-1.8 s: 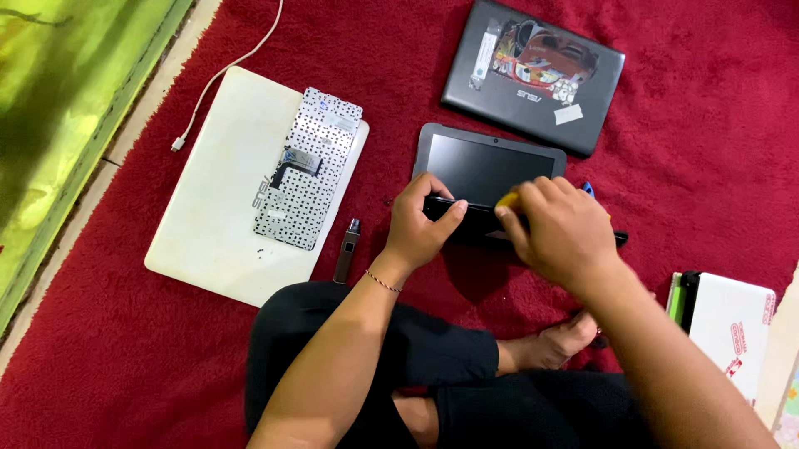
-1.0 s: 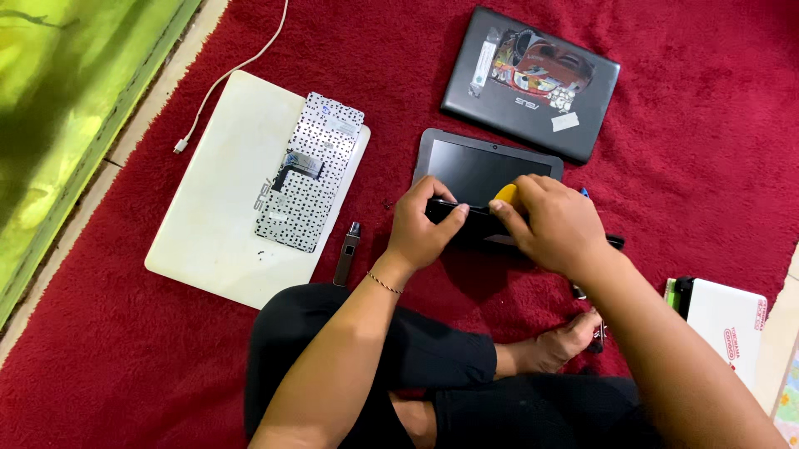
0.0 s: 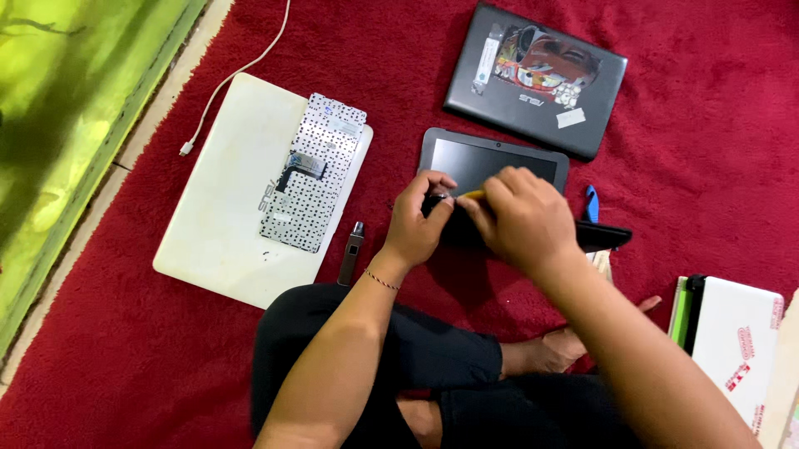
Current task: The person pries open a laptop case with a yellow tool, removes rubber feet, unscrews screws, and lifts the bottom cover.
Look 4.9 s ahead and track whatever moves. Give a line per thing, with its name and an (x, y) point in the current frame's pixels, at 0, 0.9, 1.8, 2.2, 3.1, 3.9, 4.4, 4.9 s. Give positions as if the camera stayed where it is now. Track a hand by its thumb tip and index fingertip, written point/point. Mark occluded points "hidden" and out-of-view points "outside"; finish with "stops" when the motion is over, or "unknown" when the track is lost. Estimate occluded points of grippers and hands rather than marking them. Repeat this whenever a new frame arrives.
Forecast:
yellow plastic pry tool: (474, 195) (451, 185) (437, 177) (475, 170) (436, 180) (531, 250) (530, 222) (538, 221)
left hand: (449, 199)/(453, 188) (428, 190)/(443, 185) (433, 188)/(439, 179) (424, 175)/(430, 169) (355, 146)/(361, 142) (439, 185)/(440, 180) (439, 185)/(440, 180) (438, 180)/(440, 164)
right hand: (468, 200)/(489, 201) (456, 198)/(474, 189) (448, 196)/(466, 190) (438, 189)/(446, 184) (396, 221)/(400, 223) (519, 238)/(524, 221) (506, 229)/(537, 204) (509, 238)/(532, 205)

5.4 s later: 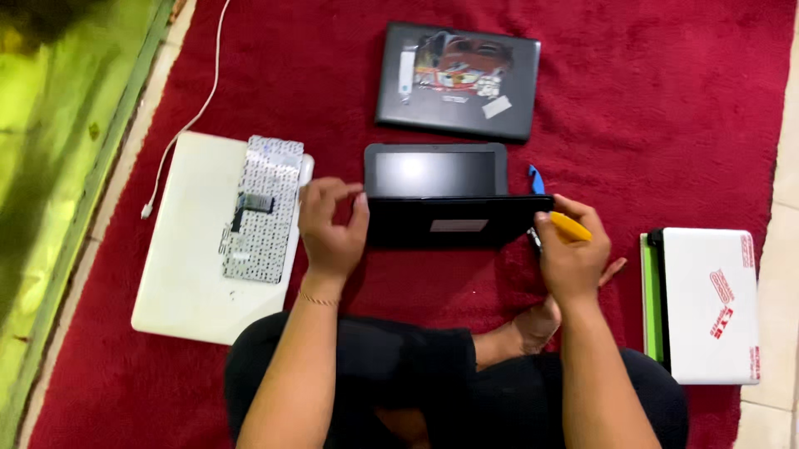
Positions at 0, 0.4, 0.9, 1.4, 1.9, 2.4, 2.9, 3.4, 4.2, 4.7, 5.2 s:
small black HP laptop: (447, 202) (429, 203) (435, 208) (424, 208) (420, 205) (419, 204) (418, 202) (420, 204) (420, 203) (418, 196) (415, 193)
yellow plastic pry tool: (569, 226) (546, 240) (546, 221) (519, 224) (508, 231) (488, 254) (506, 236) (506, 235) (494, 250) (503, 246) (498, 244)
left hand: (363, 194)/(361, 188) (499, 238)/(514, 217) (494, 238)/(519, 212) (490, 228)/(510, 195) (488, 204)/(501, 178) (485, 209)/(498, 182) (497, 205)/(498, 177) (505, 204)/(502, 180) (499, 204)/(501, 179) (487, 183)/(494, 158) (469, 171)/(488, 154)
right hand: (542, 217)/(558, 197) (523, 240)/(537, 213) (541, 226)/(539, 216) (510, 231)/(516, 221) (503, 241)/(519, 228) (486, 262)/(497, 257) (501, 242)/(511, 234) (501, 242)/(512, 236) (493, 258)/(503, 248) (499, 253)/(505, 243) (494, 248)/(500, 247)

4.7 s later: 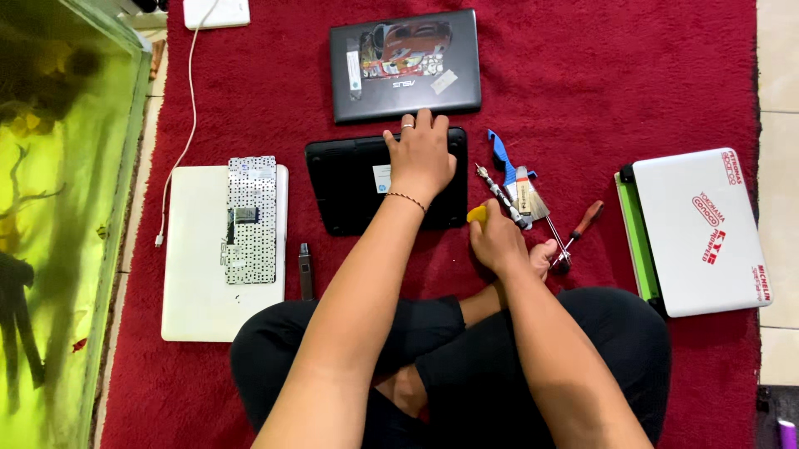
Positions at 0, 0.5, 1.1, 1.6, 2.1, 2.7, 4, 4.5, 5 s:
small black HP laptop: (387, 182) (387, 180) (387, 183) (387, 183) (390, 180) (402, 195) (408, 222) (416, 219) (418, 206)
yellow plastic pry tool: (477, 215) (478, 215) (478, 210) (475, 212) (478, 209) (486, 195) (490, 231) stops
left hand: (440, 156)/(442, 132) (425, 149)/(441, 129) (427, 154)/(440, 133) (431, 159)/(442, 135) (426, 156)/(440, 129) (445, 178)/(451, 150) (371, 268)/(363, 249) (340, 258)/(337, 255) (347, 245)/(344, 233)
right hand: (474, 221)/(481, 211) (474, 219)/(482, 217) (472, 215)/(480, 212) (469, 220)/(482, 216) (470, 215)/(484, 212) (481, 205)/(487, 196) (483, 154)/(480, 160) (478, 177)/(479, 189) (488, 153)/(486, 139)

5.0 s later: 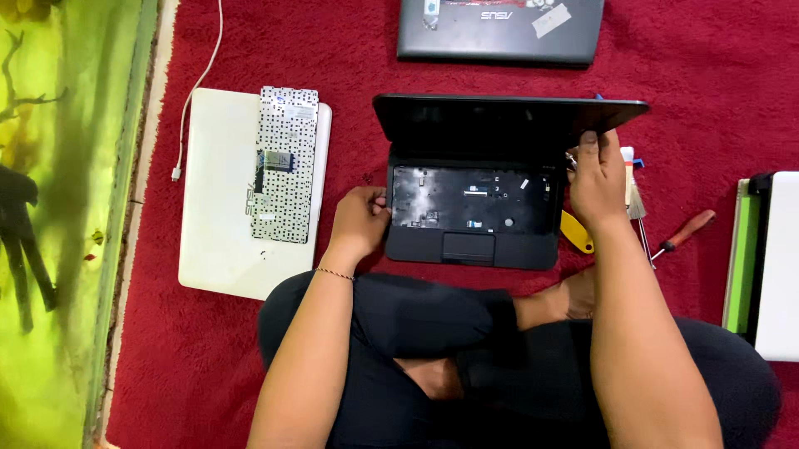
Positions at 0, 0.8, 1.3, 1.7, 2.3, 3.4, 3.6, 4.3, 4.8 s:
black and silver screwdriver: (572, 161) (586, 179) (649, 192) (520, 210) (495, 210) (464, 211) (462, 212) (459, 213) (468, 210)
left hand: (387, 212)/(385, 196) (393, 207)/(389, 196) (431, 222)/(435, 197) (449, 246)/(462, 212) (448, 248)/(453, 219) (454, 245)/(457, 234) (456, 242)/(458, 228) (451, 232)/(454, 223) (443, 220)/(448, 213)
right hand: (589, 130)/(586, 109) (586, 203)/(598, 189) (653, 209)/(659, 197) (528, 219)/(539, 208) (504, 215)/(510, 203) (480, 212)/(486, 189) (490, 222)/(470, 187) (484, 212)/(477, 184) (490, 211)/(497, 197)

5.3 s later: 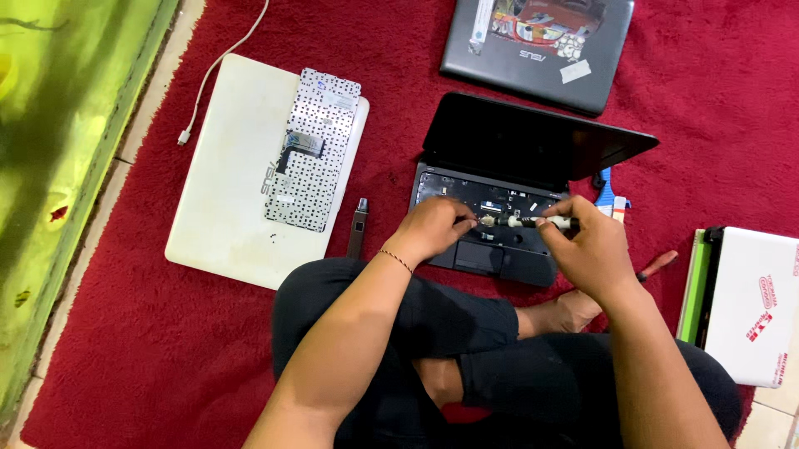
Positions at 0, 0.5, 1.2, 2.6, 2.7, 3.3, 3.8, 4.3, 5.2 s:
small black HP laptop: (496, 185) (496, 185) (501, 184) (504, 181) (505, 179) (524, 161) (526, 150) (519, 147) (517, 143)
black and silver screwdriver: (531, 222) (619, 242) (642, 247) stops
left hand: (469, 223)/(473, 221) (397, 192)/(396, 199) (408, 221)/(398, 217) (407, 218)/(397, 215) (409, 217)/(398, 213) (418, 200)/(409, 188) (445, 210)/(419, 180) (440, 213)/(417, 171) (439, 192)/(422, 170)
right hand: (545, 224)/(546, 214) (626, 250)/(631, 246) (551, 259)/(556, 252) (495, 278)/(500, 245) (491, 274)/(496, 249) (519, 237)/(519, 223) (533, 224)/(533, 214) (533, 208)/(536, 202) (545, 201)/(562, 205)

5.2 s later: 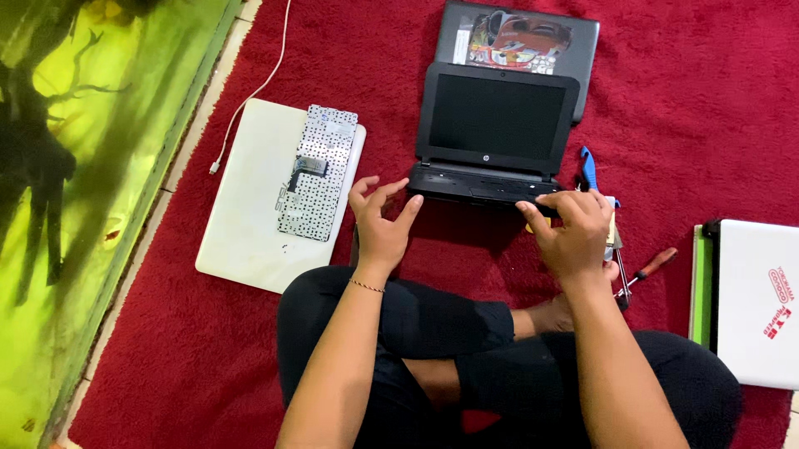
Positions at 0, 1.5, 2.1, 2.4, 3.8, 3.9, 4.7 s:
small black HP laptop: (491, 152) (494, 188) (497, 187) (499, 188) (495, 169) (495, 170) (493, 176)
left hand: (422, 199)/(406, 181) (422, 187)/(410, 159) (417, 191)/(413, 166) (419, 189)/(414, 167) (407, 181)/(401, 195) (411, 182)/(400, 199) (406, 202)/(402, 197)
right hand: (523, 203)/(538, 205) (560, 203)/(580, 193) (563, 199)/(583, 193) (565, 193)/(583, 186) (611, 193)/(597, 211) (604, 197)/(597, 218) (588, 221)/(597, 204)

